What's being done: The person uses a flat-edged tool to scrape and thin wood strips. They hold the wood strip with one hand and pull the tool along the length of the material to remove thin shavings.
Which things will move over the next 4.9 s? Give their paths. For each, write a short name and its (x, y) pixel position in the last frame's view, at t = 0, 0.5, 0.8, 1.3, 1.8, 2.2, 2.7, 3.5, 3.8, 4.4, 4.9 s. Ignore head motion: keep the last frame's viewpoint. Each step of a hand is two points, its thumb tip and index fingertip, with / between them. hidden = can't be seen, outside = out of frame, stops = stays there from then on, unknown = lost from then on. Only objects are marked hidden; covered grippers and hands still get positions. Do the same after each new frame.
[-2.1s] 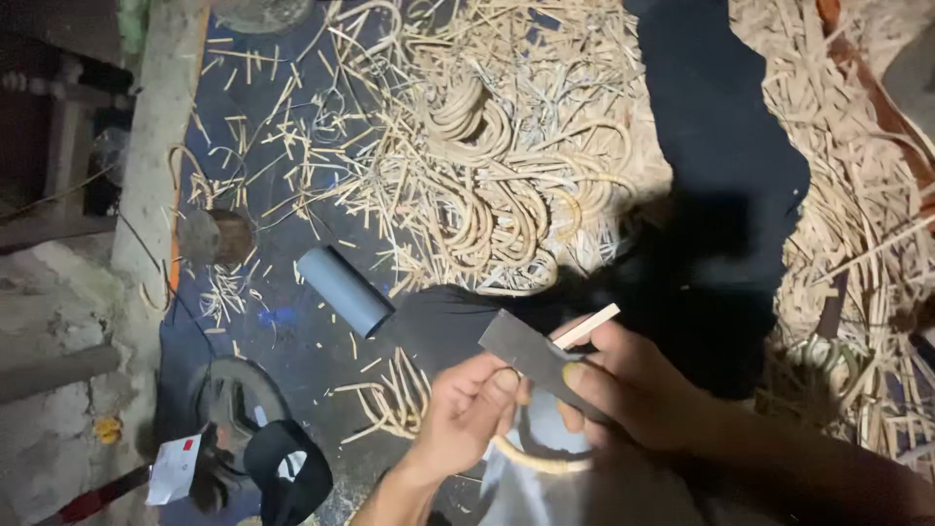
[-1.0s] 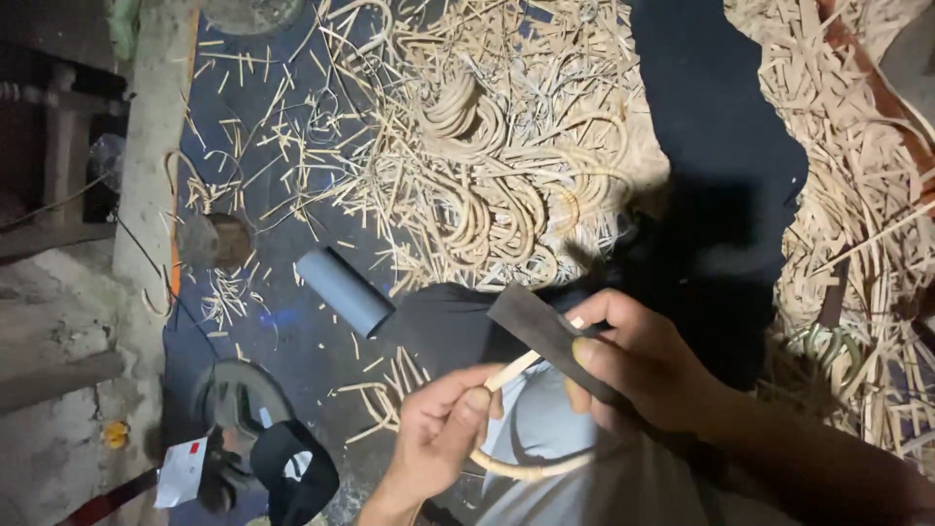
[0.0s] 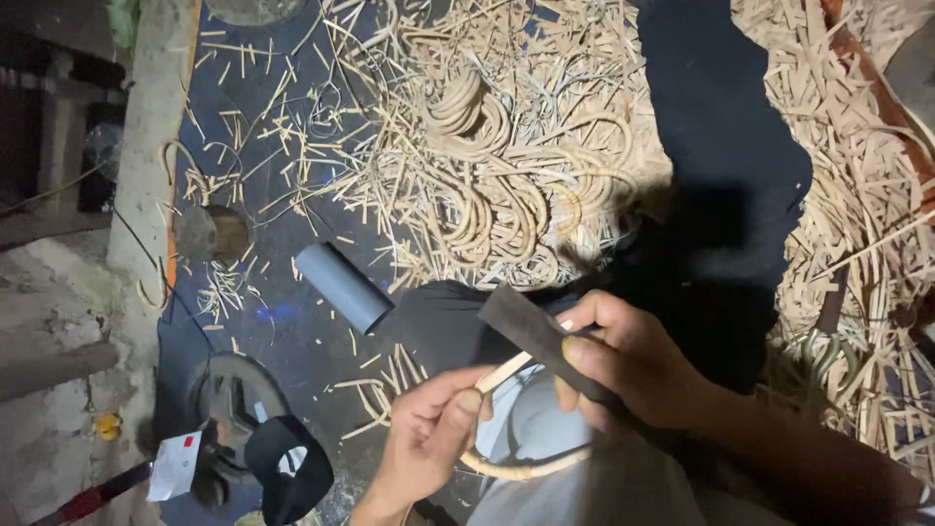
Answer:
dark flat-bladed knife: (564, 361) (597, 325) (562, 355) (621, 321) (596, 300) (580, 351) (587, 341) (561, 377) (561, 373) (557, 373) (623, 306)
U-shaped rattan strip: (479, 465) (475, 463) (479, 463) (443, 371) (458, 339) (465, 321) (453, 354) (452, 343) (448, 350) (442, 355) (413, 356)
left hand: (471, 401)/(494, 378) (459, 397)/(480, 376) (466, 397)/(489, 372) (408, 313)/(422, 289) (502, 362)/(487, 318) (536, 339)/(533, 329) (528, 365)/(522, 340) (519, 348)/(529, 336) (520, 356)/(524, 343) (520, 360)/(519, 346) (487, 364)/(485, 346)
right hand: (573, 348)/(557, 336) (619, 303)/(607, 276) (572, 340)/(553, 326) (649, 285)/(616, 286) (599, 282)/(577, 303) (586, 326)/(573, 327) (591, 324)/(565, 326) (564, 359)/(534, 338) (569, 350)/(537, 336) (562, 353)/(529, 336) (596, 342)/(561, 314)

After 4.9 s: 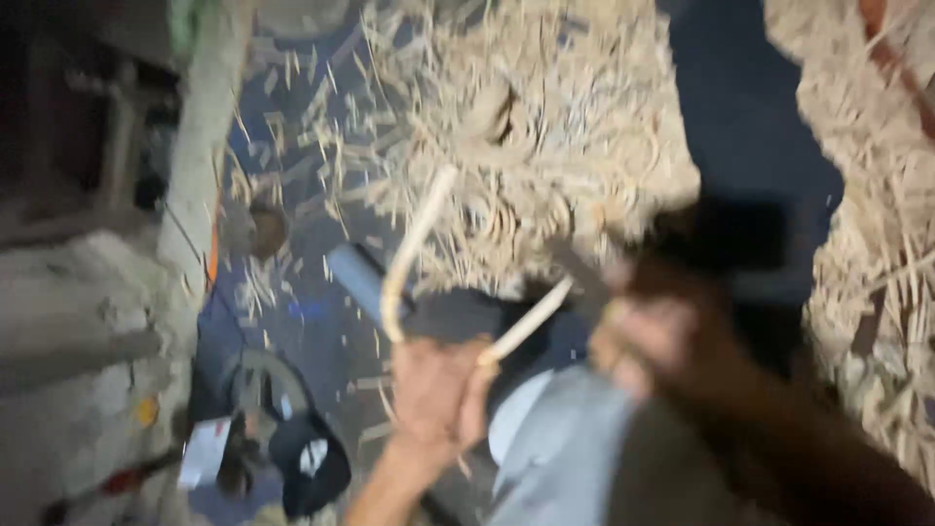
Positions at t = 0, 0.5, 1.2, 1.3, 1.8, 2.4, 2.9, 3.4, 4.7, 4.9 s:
dark flat-bladed knife: (611, 314) (565, 360) (557, 372) (570, 356) (580, 351) (565, 349) (760, 236) (688, 258) (568, 320) (574, 332)
U-shaped rattan strip: (416, 355) (438, 365) (429, 371) (426, 376) (427, 389) (409, 385) (346, 398) hidden hidden hidden
left hand: (485, 367)/(482, 348) (511, 376)/(503, 349) (502, 376)/(494, 353) (502, 380)/(494, 357) (498, 395)/(490, 371) (486, 388)/(473, 365) (383, 381)/(377, 368) (451, 295)/(440, 287) (502, 344)/(523, 322) (507, 339)/(527, 331)
right hand: (584, 346)/(555, 321) (573, 343)/(549, 338) (565, 354)/(543, 345) (574, 343)/(557, 338) (591, 334)/(580, 341) (574, 332)/(563, 317) (755, 223)/(753, 219) (693, 241)/(682, 244) (568, 303)/(568, 335) (574, 315)/(563, 330)

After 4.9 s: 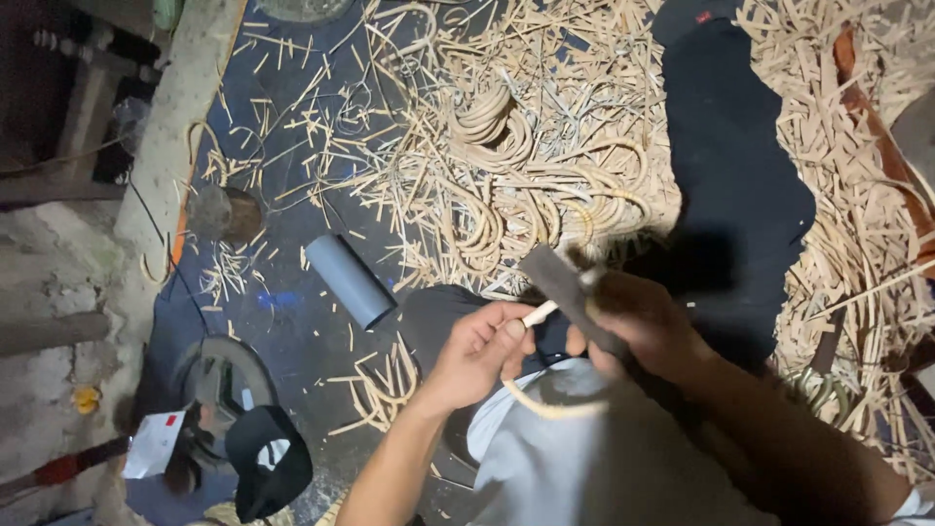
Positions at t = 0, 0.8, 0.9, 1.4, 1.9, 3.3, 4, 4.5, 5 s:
dark flat-bladed knife: (589, 321) (581, 337) (584, 337) (605, 315) (571, 355) (579, 340) (686, 293) (613, 306) (559, 357)
U-shaped rattan strip: (516, 393) (519, 400) (517, 405) (505, 385) (526, 403) (502, 426) (474, 422) (491, 450) (501, 428)
left hand: (518, 325)/(537, 318) (511, 327)/(541, 329) (512, 331)/(543, 332) (504, 317)/(523, 313) (525, 335)/(526, 345) (500, 348)/(525, 346) (462, 355)/(479, 351) (483, 370)/(510, 368) (497, 357)/(521, 352)
right hand: (591, 305)/(577, 319) (583, 327)/(560, 320) (593, 319)/(574, 326) (617, 323)/(594, 305) (576, 344)/(553, 320) (581, 327)/(566, 323) (667, 282)/(665, 253) (624, 297)/(612, 285) (571, 344)/(546, 336)

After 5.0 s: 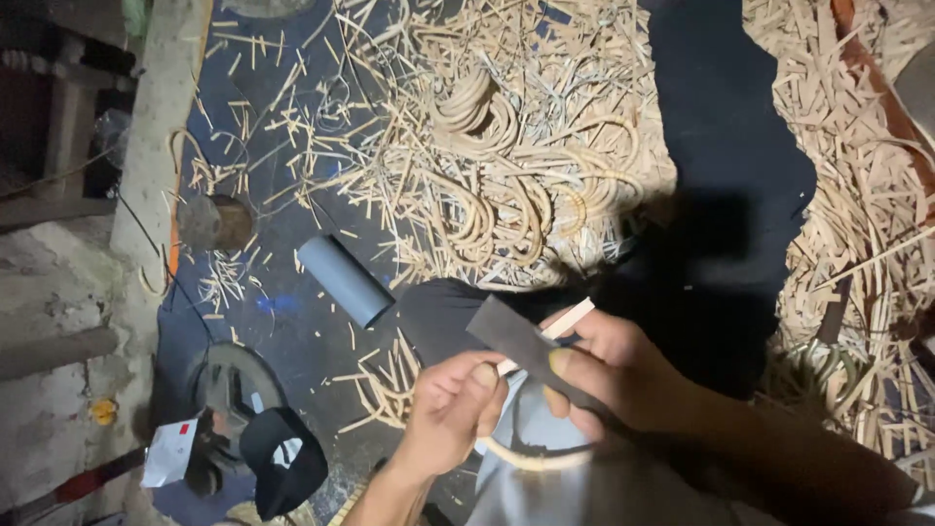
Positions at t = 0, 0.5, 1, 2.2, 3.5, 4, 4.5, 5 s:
dark flat-bladed knife: (551, 371) (558, 371) (681, 299) (563, 353) (577, 344) (586, 340) (854, 263) (561, 379)
U-shaped rattan strip: (492, 447) (493, 449) (474, 477) (480, 462) (474, 317) (452, 362) (382, 449) (465, 347)
left hand: (486, 374)/(512, 364) (484, 373)/(511, 367) (454, 404)/(482, 390) (461, 394)/(491, 379) (541, 339)/(539, 316) (524, 367)/(517, 342) (455, 428)/(452, 411) (531, 361)/(539, 347)
right hand: (562, 359)/(537, 348) (569, 358)/(551, 338) (643, 311)/(628, 297) (574, 336)/(553, 329) (583, 326)/(553, 308) (591, 319)/(573, 321) (746, 272)/(727, 248) (565, 367)/(539, 341)

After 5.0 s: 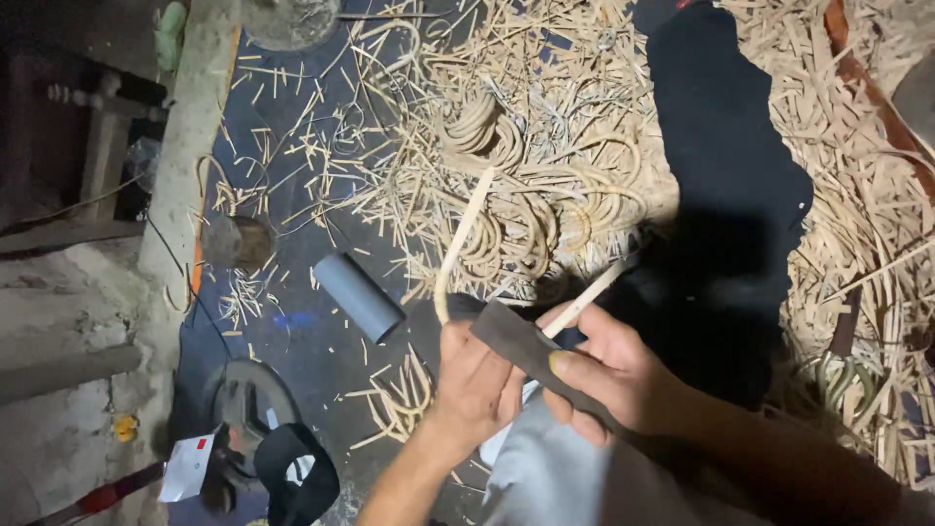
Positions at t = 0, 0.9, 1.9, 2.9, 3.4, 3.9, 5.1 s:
dark flat-bladed knife: (554, 373) hidden (573, 348) (614, 296) (561, 345) (559, 356) (611, 295)
U-shaped rattan strip: (462, 340) (414, 411) (437, 376) (400, 361) (422, 372) (431, 381) (400, 386)
left hand: (525, 355)/(531, 339) (475, 421)/(466, 406) (499, 394)/(493, 369) (469, 380)/(464, 361) (502, 377)/(494, 351) (508, 391)/(497, 360) (477, 391)/(466, 366)
right hand: (556, 360)/(533, 337) (602, 335)/(581, 340) (582, 334)/(581, 346) (627, 312)/(604, 294) (570, 332)/(551, 330) (565, 343)/(551, 355) (625, 295)/(604, 297)

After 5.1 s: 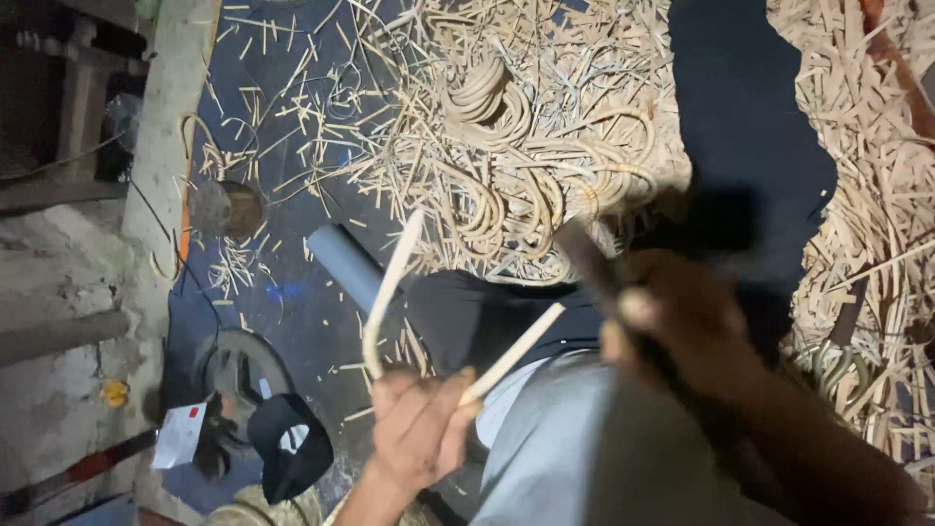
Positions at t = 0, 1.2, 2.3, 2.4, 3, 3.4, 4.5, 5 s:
dark flat-bladed knife: (617, 302) (558, 364) (696, 263) (692, 262) (679, 274) (610, 301) (575, 367) (669, 299)
U-shaped rattan strip: hidden hidden hidden hidden (479, 272) (525, 364) (528, 429) (496, 417)
left hand: (475, 402)/(464, 377) (479, 415)/(467, 389) (460, 282)/(450, 275) (532, 259)/(510, 244) (483, 271)/(477, 259) (522, 340)/(531, 304) (529, 349)/(547, 361) (497, 355)/(510, 334)
right hand: (632, 304)/(608, 303) (570, 349)/(550, 343) (707, 252)/(694, 257) (707, 253)/(698, 268) (696, 272)/(677, 287) (621, 289)/(606, 296) (583, 354)/(557, 333) (681, 310)/(674, 289)

